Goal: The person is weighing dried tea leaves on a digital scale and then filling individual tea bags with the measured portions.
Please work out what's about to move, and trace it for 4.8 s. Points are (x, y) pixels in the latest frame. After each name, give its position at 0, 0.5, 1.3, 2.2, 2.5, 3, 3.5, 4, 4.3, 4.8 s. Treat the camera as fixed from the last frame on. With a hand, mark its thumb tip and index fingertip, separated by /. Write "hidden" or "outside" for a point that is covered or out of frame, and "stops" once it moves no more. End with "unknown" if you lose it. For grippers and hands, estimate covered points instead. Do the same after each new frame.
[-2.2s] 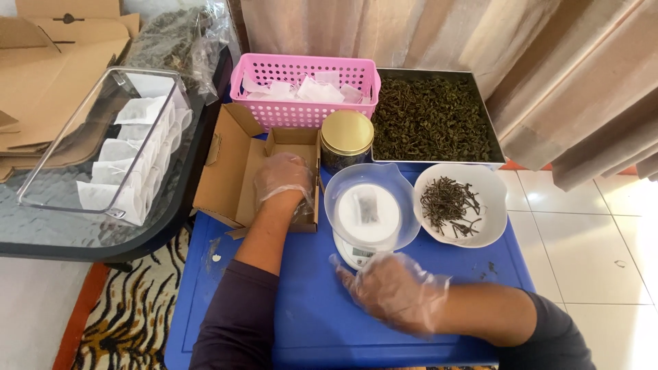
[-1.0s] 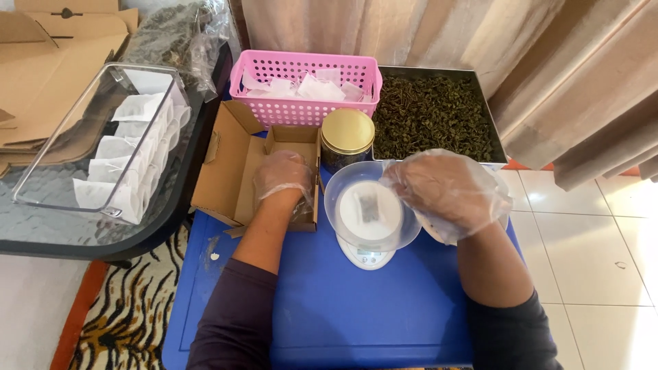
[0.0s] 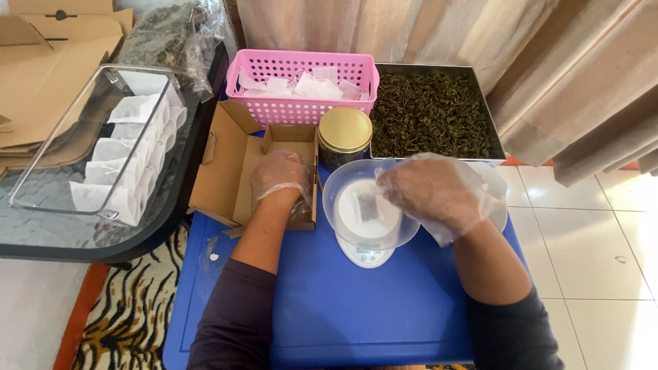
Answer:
filled white tea bag: (367, 206) (367, 206) (367, 206) (367, 206) (367, 206) (367, 206) (367, 206) (367, 206) (369, 208) (374, 174)
left hand: (291, 163)/(302, 169) (296, 175)/(300, 179) (293, 168)/(302, 175) (297, 174)/(304, 178) (294, 173)/(300, 179) (295, 177)/(301, 178) (292, 164)/(301, 172) (293, 167)/(300, 176) (292, 164)/(301, 172) (350, 156)/(348, 146)
right hand: (394, 201)/(398, 210) (407, 280)/(379, 253) (386, 258)/(416, 271) (408, 272)/(383, 256) (410, 267)/(405, 253) (418, 268)/(391, 243) (414, 166)/(398, 139) (380, 183)/(377, 180) (370, 191)/(372, 194) (386, 164)/(386, 171)

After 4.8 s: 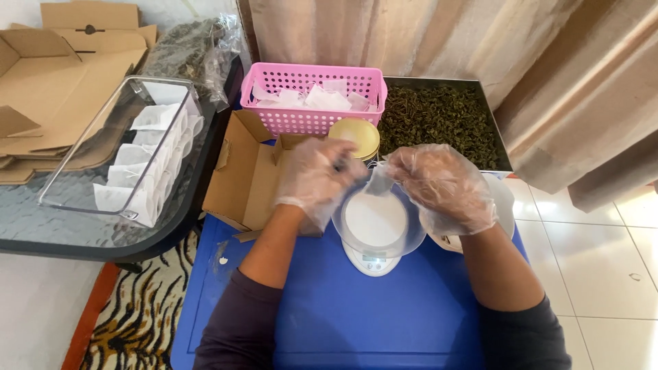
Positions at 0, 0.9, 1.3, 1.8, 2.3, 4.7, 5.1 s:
filled white tea bag: (379, 182) (314, 144) (314, 144) (315, 138) stops
white drawstring tea bag: hidden hidden hidden hidden hidden (354, 83) (384, 148)
left hand: (356, 165)/(354, 154) (311, 162)/(299, 147) (304, 160)/(295, 146) (293, 145)/(299, 151) (299, 145)/(298, 145) (331, 66)/(343, 80) (369, 134)/(376, 136)
right hand: (390, 173)/(391, 180) (405, 152)/(402, 150) (400, 166)/(390, 163) (405, 163)/(397, 157) (402, 169)/(395, 162) (433, 124)/(433, 127) (389, 142)/(387, 143)

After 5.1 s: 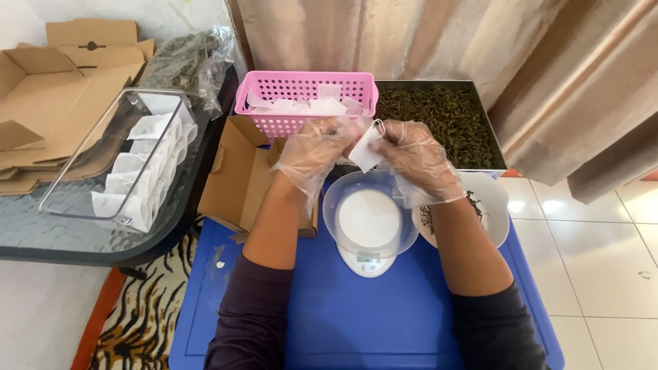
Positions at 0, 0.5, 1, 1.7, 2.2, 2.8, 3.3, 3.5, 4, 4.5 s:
white drawstring tea bag: (366, 149) (363, 154) (354, 156) (355, 153) (359, 153) (355, 164) (355, 171) (359, 153) (358, 144) (353, 167)
left hand: (350, 136)/(358, 137) (367, 159)/(367, 135) (342, 152)/(344, 146) (363, 153)/(362, 136) (358, 149)/(359, 130) (366, 153)/(355, 142) (353, 155)/(360, 146) (360, 159)/(356, 137) (356, 154)/(349, 149) (361, 163)/(359, 153)
right hand: (371, 143)/(370, 144) (359, 148)/(356, 153) (369, 140)/(370, 141) (352, 151)/(354, 151) (356, 150)/(361, 154) (363, 153)/(359, 161) (359, 161)/(361, 167) (366, 149)/(364, 152) (360, 150)/(362, 153) (362, 160)/(352, 164)

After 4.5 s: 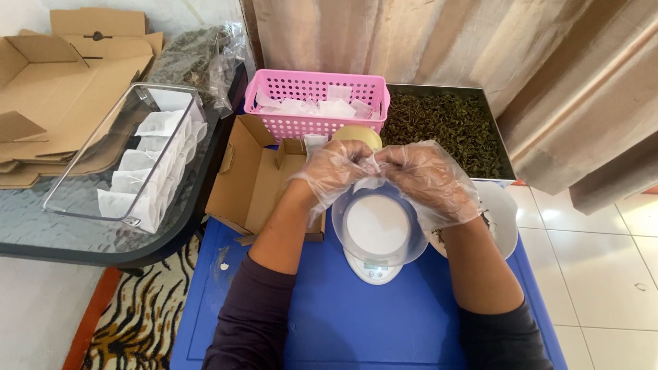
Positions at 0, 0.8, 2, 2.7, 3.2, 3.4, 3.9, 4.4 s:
left hand: (377, 171)/(374, 160) (371, 166)/(363, 155) (368, 164)/(364, 167) (369, 180)/(366, 183) (367, 178)/(367, 175) (367, 179)/(368, 175) (365, 178)/(364, 179) (373, 191)/(369, 182)
right hand: (382, 169)/(371, 172) (380, 182)/(386, 195) (390, 178)/(378, 178) (469, 149)/(465, 143) (441, 131)/(430, 126) (452, 139)/(442, 137) (460, 129)/(460, 130) (415, 163)/(407, 164)

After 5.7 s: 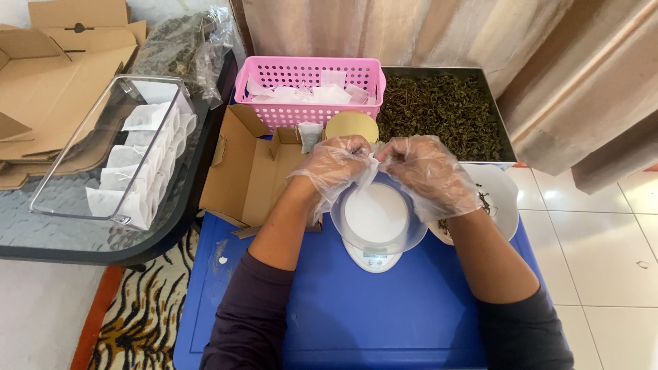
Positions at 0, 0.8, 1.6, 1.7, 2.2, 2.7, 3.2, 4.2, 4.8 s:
white drawstring tea bag: (368, 171) (373, 180) (371, 183) (372, 184) (367, 192) (362, 194) (361, 192) (364, 200) (364, 199)
pinch of dried tea stems: hidden hidden hidden hidden hidden hidden (421, 79) (472, 168) (453, 191)
left hand: (364, 163)/(371, 158) (366, 159)/(369, 159) (363, 165)/(370, 164) (364, 170)/(370, 168) (363, 185)/(363, 182) (363, 185)/(363, 182) (362, 186)/(362, 182) (366, 181)/(366, 186) (366, 191)/(366, 187)
right hand: (392, 168)/(377, 162) (389, 166)/(379, 160) (385, 175)/(380, 180) (387, 180)/(380, 184) (447, 114)/(442, 119) (416, 94)/(417, 95) (419, 83)/(417, 85) (473, 163)/(461, 166) (462, 196)/(462, 196)

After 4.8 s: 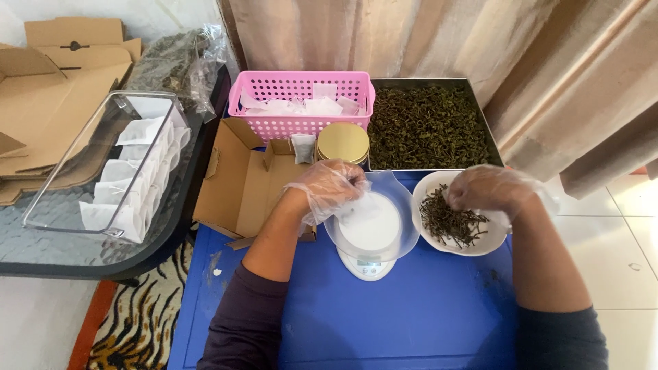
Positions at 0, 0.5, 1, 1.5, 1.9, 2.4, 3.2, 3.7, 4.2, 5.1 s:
right hand: (452, 202)/(452, 202) (458, 126)/(458, 132) (415, 107)/(426, 111) (384, 121)/(387, 113) (385, 100)/(379, 101) (398, 98)/(401, 89) (456, 193)/(454, 193) (457, 187)/(451, 180) (457, 120)/(455, 116) (454, 125)/(448, 122)

